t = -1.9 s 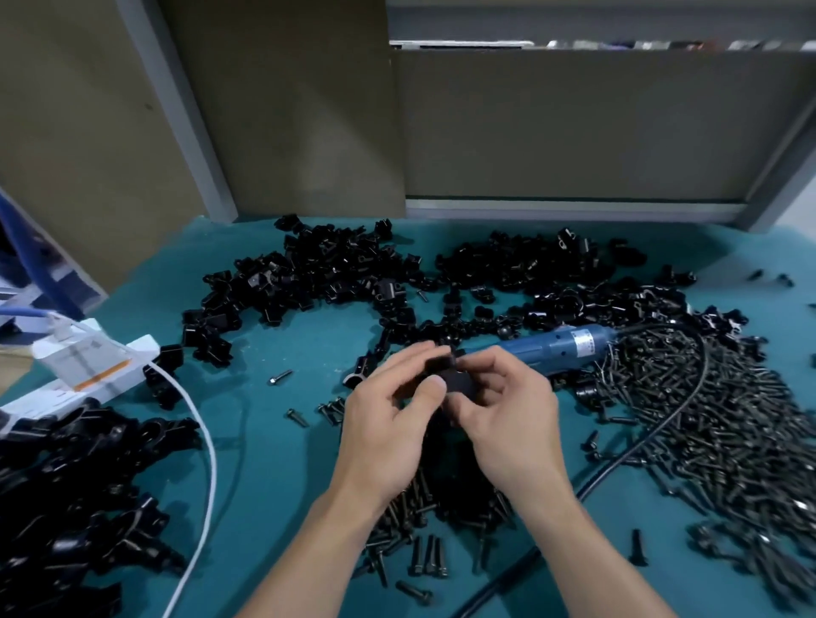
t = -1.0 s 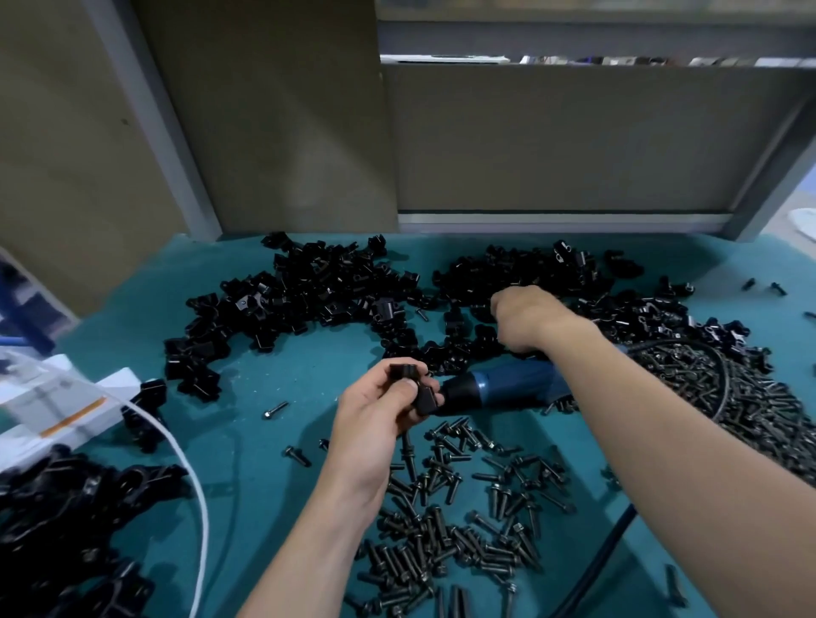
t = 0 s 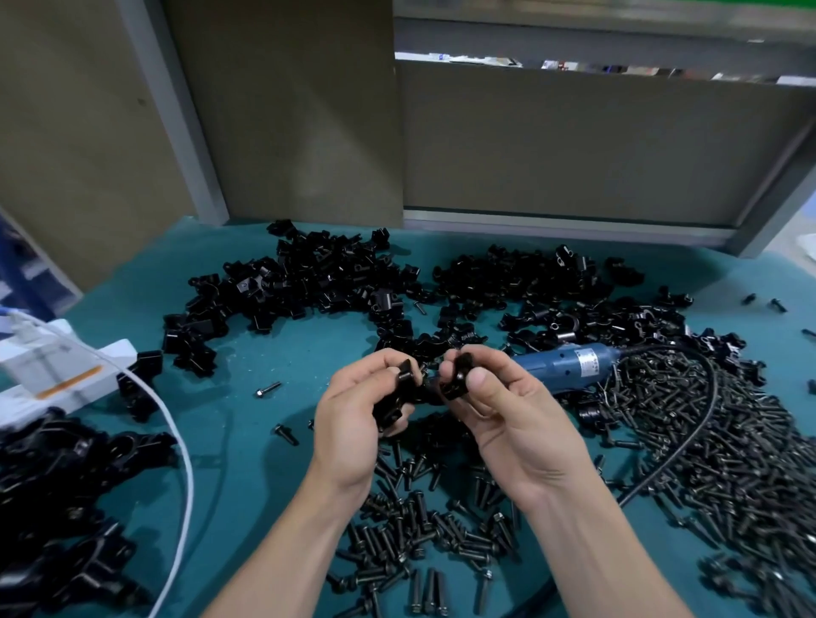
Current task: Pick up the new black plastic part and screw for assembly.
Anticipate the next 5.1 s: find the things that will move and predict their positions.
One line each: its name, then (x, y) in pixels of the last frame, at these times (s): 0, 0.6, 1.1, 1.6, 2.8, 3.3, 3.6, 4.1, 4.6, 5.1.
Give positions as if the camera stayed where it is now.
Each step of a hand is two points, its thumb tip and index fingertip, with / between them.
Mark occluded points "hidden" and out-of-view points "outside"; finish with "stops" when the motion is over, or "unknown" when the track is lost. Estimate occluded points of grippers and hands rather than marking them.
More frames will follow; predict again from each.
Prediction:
black plastic clamp body: (394, 396) (362, 380) (351, 375) (364, 378) (394, 394) (400, 380) (390, 396) (392, 400) (405, 380) (396, 379)
small black plastic clamp piece: hidden hidden hidden (484, 311) (430, 384) (432, 349) (410, 364) (410, 378) (431, 367) (411, 362)
left hand: (398, 374)/(422, 386) (357, 341)/(384, 367) (352, 339)/(368, 363) (368, 339)/(377, 362) (425, 394)/(427, 411) (434, 380)/(425, 350) (395, 343)/(422, 349) (398, 353)/(429, 350) (440, 380)/(428, 352) (399, 349)/(416, 340)
right hand: (464, 376)/(462, 354) (523, 274)/(527, 268) (497, 309)/(490, 273) (485, 317)/(472, 315) (434, 335)/(440, 376) (431, 357)/(413, 359) (412, 374)/(385, 355) (412, 394)/(380, 354) (426, 395)/(417, 349) (403, 384)/(416, 361)

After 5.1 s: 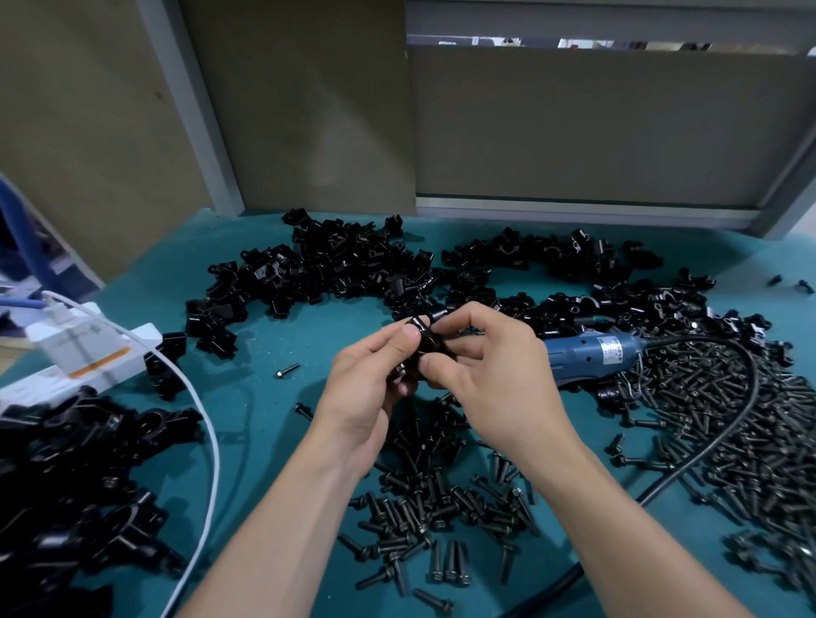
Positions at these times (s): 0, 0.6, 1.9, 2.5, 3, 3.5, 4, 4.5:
black plastic clamp body: (411, 357) (374, 344) (420, 358) (423, 353) (418, 349) (411, 361) (416, 358) (411, 353)
small black plastic clamp piece: (426, 340) (386, 327) (432, 344) (430, 340) (427, 334) (419, 350) (425, 352) (417, 343)
dark metal screw: hidden hidden (455, 341) (438, 336) (436, 349) (430, 354) (436, 368) (461, 339)
left hand: (414, 326)/(431, 319) (370, 312)/(392, 318) (425, 346)/(433, 343) (429, 339)/(435, 326) (401, 312)/(427, 322) (394, 322)/(428, 349) (407, 326)/(432, 339) (404, 327)/(418, 363)
right hand: (418, 362)/(431, 338) (429, 479)/(417, 466) (463, 344)/(457, 330) (441, 338)/(441, 332) (437, 350)/(444, 344) (424, 362)/(433, 355) (431, 376)/(432, 352) (465, 353)/(468, 331)

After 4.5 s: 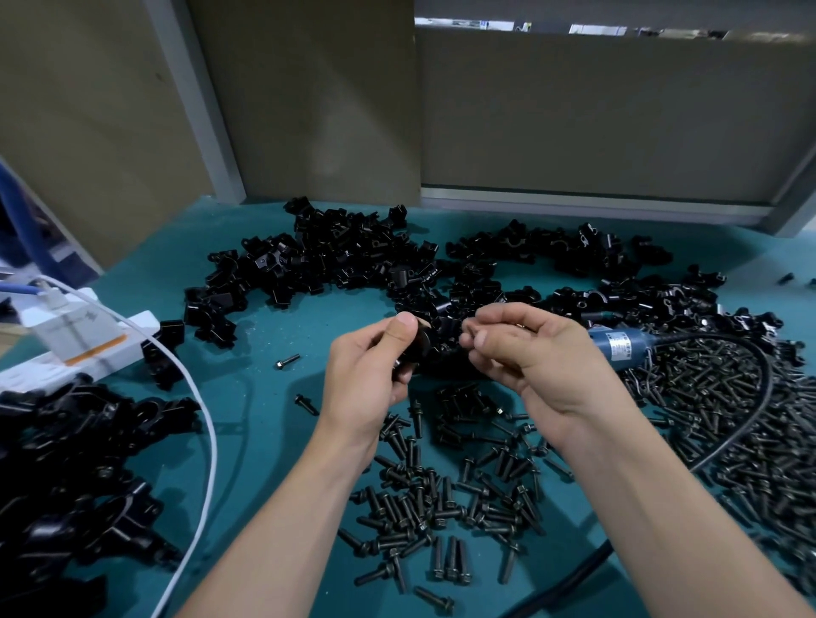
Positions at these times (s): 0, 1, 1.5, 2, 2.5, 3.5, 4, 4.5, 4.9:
black plastic clamp body: (416, 345) (431, 342) (432, 349) (440, 352) (441, 355) (431, 350) (431, 354) (428, 352) (438, 355)
small black plastic clamp piece: (422, 335) (443, 332) (445, 336) (454, 340) (456, 344) (445, 337) (444, 340) (442, 339) (451, 342)
dark metal screw: (468, 331) (455, 337) (460, 343) (468, 353) (472, 352) (459, 347) (458, 348) (458, 348) hidden
left hand: (409, 318)/(423, 355) (455, 333)/(461, 324) (463, 348)/(465, 321) (467, 358)/(464, 327) (477, 360)/(467, 322) (457, 352)/(455, 324) (459, 352)/(467, 323) (460, 351)/(462, 327) (473, 356)/(488, 330)
right hand: (472, 346)/(475, 323) (455, 342)/(463, 337) (460, 343)/(473, 348) (470, 350)/(487, 361) (465, 345)/(473, 360) (462, 332)/(464, 358) (457, 321)/(469, 370) (462, 332)/(462, 363) (465, 322)/(478, 370)

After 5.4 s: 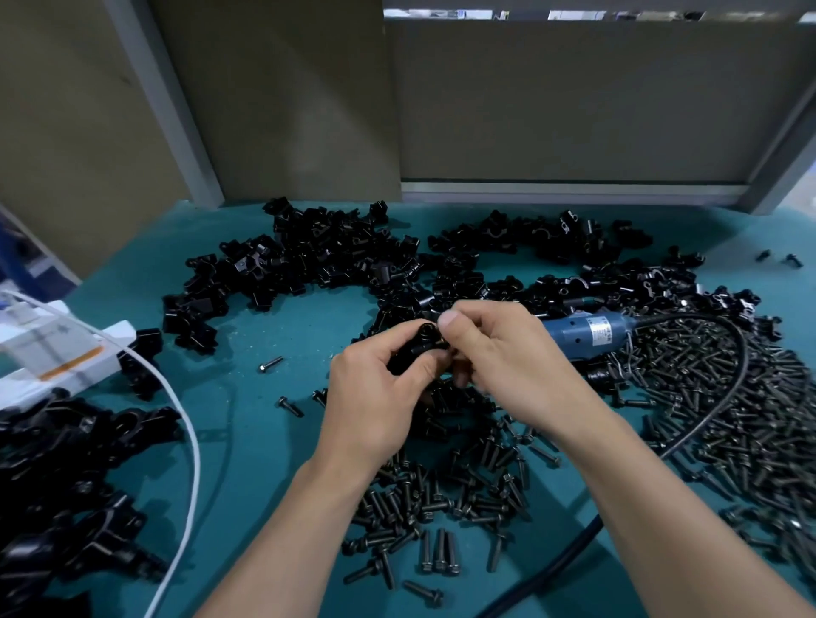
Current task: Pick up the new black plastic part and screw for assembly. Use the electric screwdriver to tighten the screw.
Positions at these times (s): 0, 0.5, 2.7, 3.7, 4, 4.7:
blue electric screwdriver: (523, 344) (523, 344) (506, 338) (584, 284) (570, 291) (568, 293)
black plastic clamp body: (416, 349) (421, 351) (376, 342) (404, 351) (403, 355) (401, 360)
small black plastic clamp piece: (427, 336) (431, 339) (386, 334) (411, 343) (412, 347) (407, 351)
dark metal screw: hidden hidden (399, 341) (424, 352) (422, 353) (417, 358)
left hand: (449, 348)/(460, 324) (458, 350)/(465, 322) (406, 348)/(404, 330) (429, 366)/(434, 347) (431, 368)/(436, 350) (428, 374)/(432, 353)
right hand: (439, 315)/(450, 361) (444, 313)/(464, 366) (494, 320)/(502, 333) (549, 258)/(576, 255) (544, 258)/(566, 260) (537, 265)/(560, 264)

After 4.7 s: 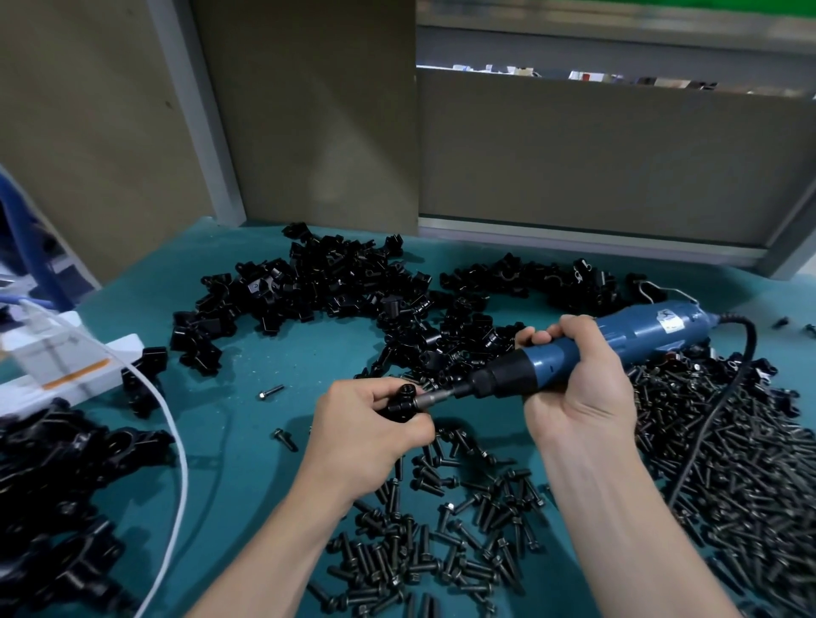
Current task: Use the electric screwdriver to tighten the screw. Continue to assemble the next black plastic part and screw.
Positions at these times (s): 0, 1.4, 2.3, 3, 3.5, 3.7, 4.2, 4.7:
blue electric screwdriver: (574, 356) (598, 362) (514, 378) stops
black plastic clamp body: (399, 404) (402, 400) (368, 370) (389, 379) (393, 383) (395, 383) (405, 390) (407, 393)
small black plastic clamp piece: (407, 395) (401, 385) (357, 363) (378, 368) (384, 373) (386, 373) (396, 382) (401, 384)
dark metal screw: hidden hidden hidden hidden (451, 365) (441, 372) (432, 385) (434, 386)
left hand: (426, 421)/(432, 399) (426, 415)/(432, 399) (395, 367)/(383, 345) (425, 389)/(403, 371) (437, 403)/(415, 376) (438, 403)/(413, 380) (446, 416)/(421, 390) (446, 422)/(420, 395)
right hand: (544, 319)/(568, 320) (610, 320)/(614, 327) (511, 382)/(532, 400) (499, 450)/(490, 453) (455, 372)/(457, 364) (446, 364)/(451, 371) (434, 383)/(445, 392) (444, 377)/(439, 389)

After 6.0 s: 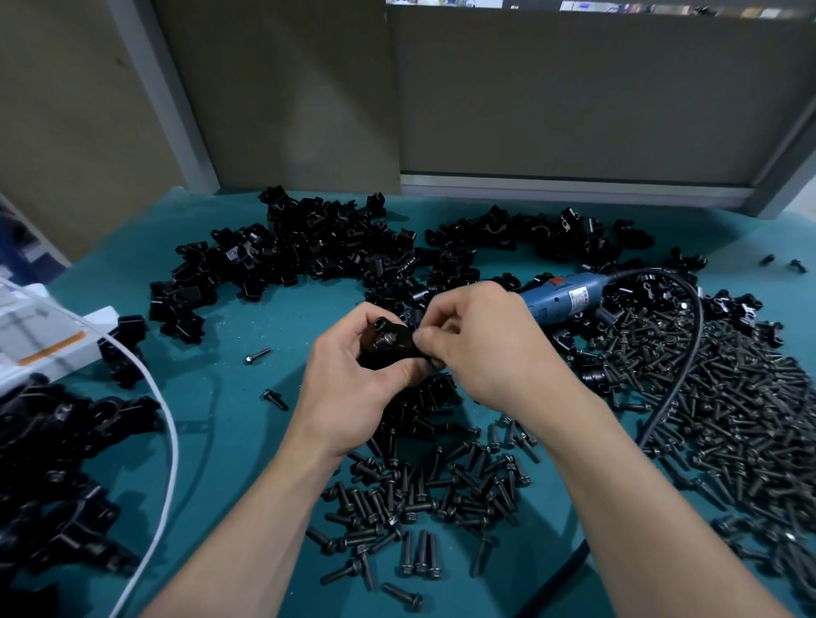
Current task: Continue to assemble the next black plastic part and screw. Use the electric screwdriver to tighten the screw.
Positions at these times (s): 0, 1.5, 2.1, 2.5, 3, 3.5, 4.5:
black plastic clamp body: (388, 344) (384, 340) (385, 342) (383, 340) (388, 346) (357, 334) (337, 342)
small black plastic clamp piece: (381, 335) (376, 329) (379, 332) (375, 330) (381, 336) (347, 324) (328, 337)
dark metal screw: hidden (419, 335) (414, 334) (418, 336) (400, 333) (384, 329) (364, 343)
left hand: (437, 363)/(412, 339) (424, 354)/(406, 325) (430, 359)/(411, 330) (426, 357)/(407, 328) (429, 368)/(415, 335) (393, 338)/(367, 309) (372, 362)/(366, 330)
right hand: (418, 331)/(426, 350) (418, 332)/(425, 348) (415, 332)/(430, 357) (426, 335)/(432, 356) (418, 337)/(451, 372) (456, 300)/(468, 358) unknown

